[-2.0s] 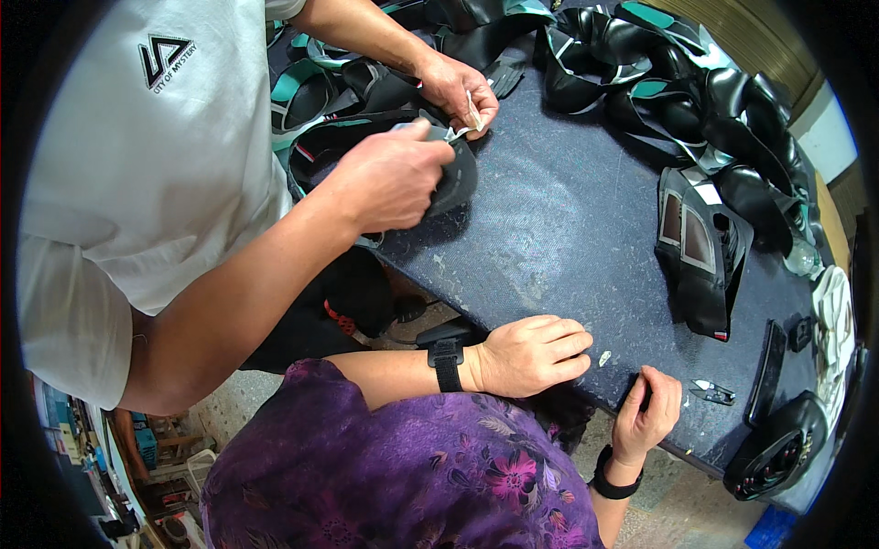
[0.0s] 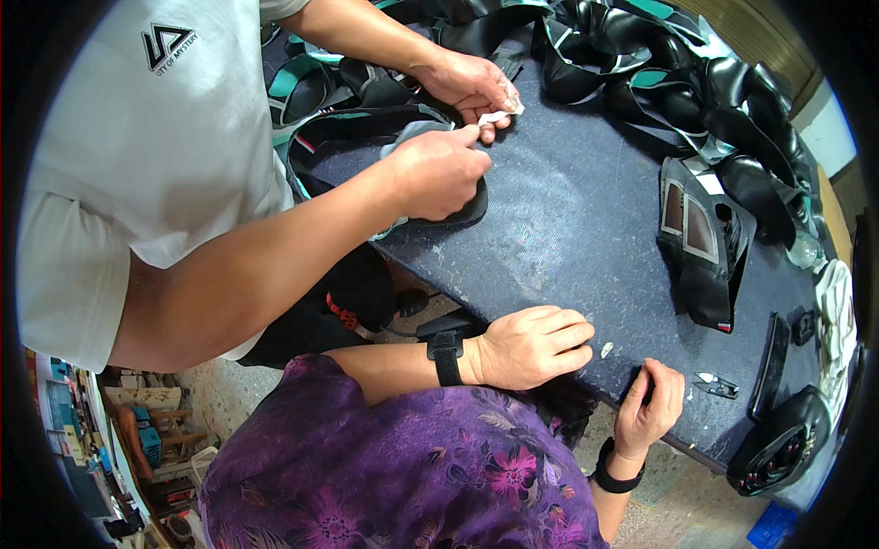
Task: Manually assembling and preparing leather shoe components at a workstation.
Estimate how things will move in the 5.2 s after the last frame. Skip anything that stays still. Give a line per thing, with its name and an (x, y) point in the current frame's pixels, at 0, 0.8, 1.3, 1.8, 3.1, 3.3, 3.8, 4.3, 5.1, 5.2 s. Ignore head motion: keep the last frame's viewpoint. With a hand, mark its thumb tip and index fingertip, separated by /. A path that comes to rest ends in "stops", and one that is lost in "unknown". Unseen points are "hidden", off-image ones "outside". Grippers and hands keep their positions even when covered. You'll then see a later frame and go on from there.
right hand: (645, 370)/(648, 361) (646, 374)/(648, 365) (646, 369)/(649, 360) (645, 367)/(649, 355) (469, 207)/(459, 183) (454, 212)/(438, 178) (438, 218)/(428, 194) (441, 209)/(425, 184) (577, 332)/(571, 307) (605, 363)/(599, 330)

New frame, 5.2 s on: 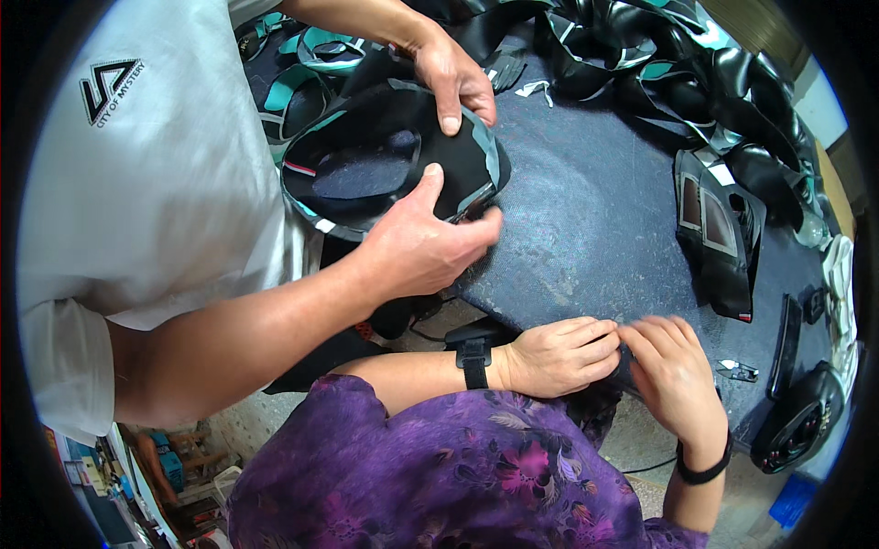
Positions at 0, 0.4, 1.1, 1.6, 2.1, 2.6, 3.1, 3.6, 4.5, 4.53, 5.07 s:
black leather shoe upper with gold buckle: (585, 65) (585, 65) (585, 65) (585, 65) (585, 65) (585, 65) (585, 65) (583, 38) (656, 275) (657, 279) (645, 261)
left hand: (596, 370)/(612, 353) (598, 369)/(619, 351) (595, 364)/(614, 349) (595, 365)/(615, 350) (596, 368)/(619, 352) (593, 358)/(617, 348) (627, 338)/(650, 321) (603, 90)/(600, 65) (541, 275)/(556, 300) (548, 284)/(563, 309) (523, 217)/(517, 190)
right hand: (638, 363)/(631, 332) (665, 390)/(665, 374) (666, 384)/(665, 369) (665, 383)/(665, 370) (665, 385)/(666, 372) (732, 350)/(760, 319) (712, 311)/(728, 286) (690, 364)/(717, 347) (655, 398)/(692, 368) (637, 405)/(678, 371) (585, 424)/(608, 401)

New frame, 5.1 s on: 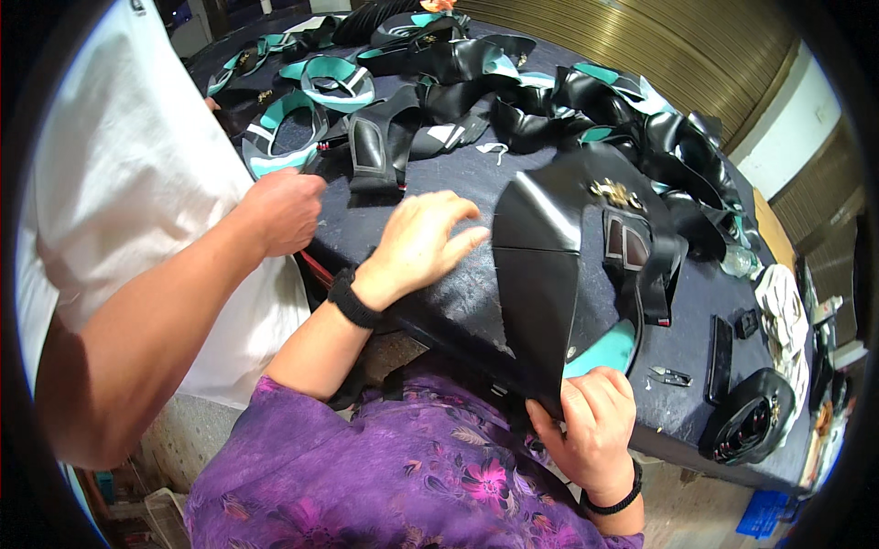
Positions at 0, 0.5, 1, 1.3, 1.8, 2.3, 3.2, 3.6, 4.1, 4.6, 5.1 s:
black leather shoe upper with gold buckle: (570, 261) (536, 262) (538, 266) (548, 291) (553, 303) (687, 334) (540, 296) (511, 272) (512, 272) (510, 275) (523, 282)
black and grey shoe lining: (379, 141) (376, 133) (374, 128) (374, 130) (362, 135) (514, 234) (549, 289) (549, 289) (535, 287) (529, 297) (534, 297)
left hand: (474, 239)/(471, 219) (438, 154)/(434, 151) (379, 187)/(378, 180) (376, 189)/(370, 186) (374, 196)/(368, 186) (548, 306)/(571, 302) (470, 206)/(534, 221) (480, 215)/(492, 212) (491, 227)/(500, 202) (481, 232)/(482, 198) (543, 370)/(538, 359)
right hand: (532, 404)/(550, 373) (556, 361)/(565, 323) (560, 362)/(563, 329) (557, 391)/(565, 360) (558, 409)/(567, 380) (680, 441)/(718, 385) (553, 446)/(543, 440) (535, 408)/(533, 375) (535, 365)/(539, 350) (537, 391)/(557, 387) (534, 395)/(550, 384)

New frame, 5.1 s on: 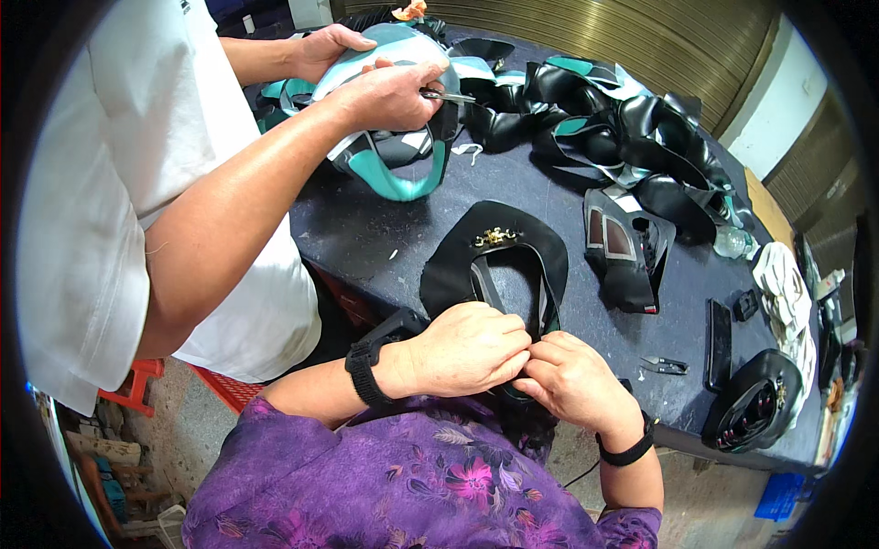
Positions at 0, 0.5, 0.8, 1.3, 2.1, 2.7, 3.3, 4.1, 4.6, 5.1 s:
black leather shoe upper with gold buckle: (494, 274) (508, 272) (507, 275) (507, 262) (511, 264) (517, 281) (524, 293) (592, 303) (576, 313) (578, 320)
black and grey shoe lining: (505, 288) (516, 286) (516, 289) (513, 276) (518, 272) (515, 296) (510, 305) (569, 311) (555, 322) (556, 322)
left hand: (521, 361)/(516, 351) (500, 388)/(507, 362) (504, 367)/(507, 334) (504, 350)/(511, 319) (509, 339)/(514, 324) (499, 393)/(496, 371) (466, 416)/(460, 403) (519, 390)/(508, 372) (513, 373)/(467, 360) (492, 364)/(475, 362)
right hand: (515, 387)/(531, 376) (524, 394)/(531, 361) (517, 379)/(531, 343) (516, 362)/(528, 323) (514, 355)/(525, 322) (506, 390)/(517, 366) (495, 413)/(506, 396) (592, 358)/(578, 330) (586, 339)/(563, 319) (625, 361)/(599, 333)

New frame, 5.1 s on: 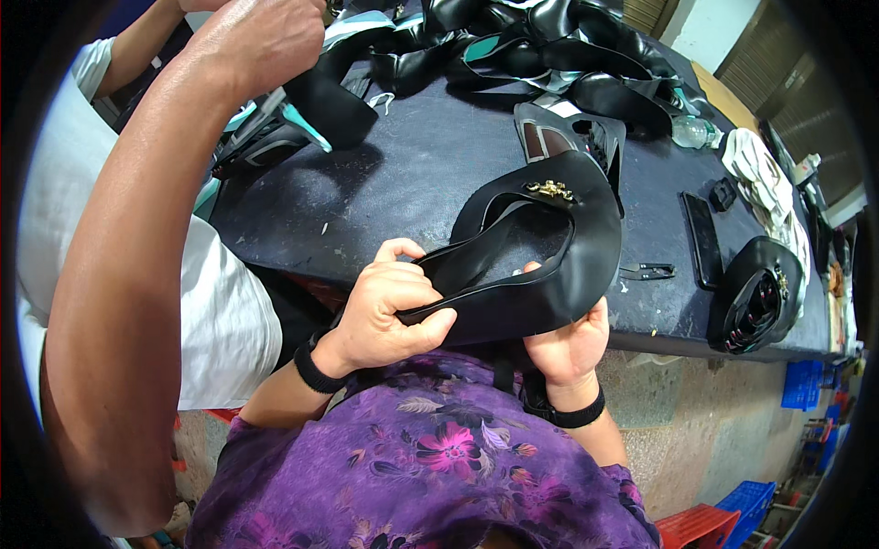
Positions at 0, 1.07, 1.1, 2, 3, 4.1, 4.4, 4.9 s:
black leather shoe upper with gold buckle: (529, 247) (534, 247) (535, 246) (496, 238) (516, 278) (540, 313) (548, 305) (575, 282)
black and grey shoe lining: (501, 257) (513, 265) (514, 264) (512, 253) (543, 315) (585, 313) (593, 303) (603, 289)
left hand: (446, 320)/(427, 322) (480, 351)/(440, 363) (483, 354)/(443, 366) (500, 371)/(510, 349) (549, 314)/(554, 309) (539, 343)/(530, 311) (541, 318)/(544, 294) (539, 281)/(564, 223)
right hand: (598, 280)/(558, 256) (552, 289)/(543, 264) (554, 287)/(545, 262) (540, 370)/(558, 316) (543, 390)/(565, 365) (599, 393)/(610, 383) (568, 376)/(580, 355) (547, 333)/(549, 313)

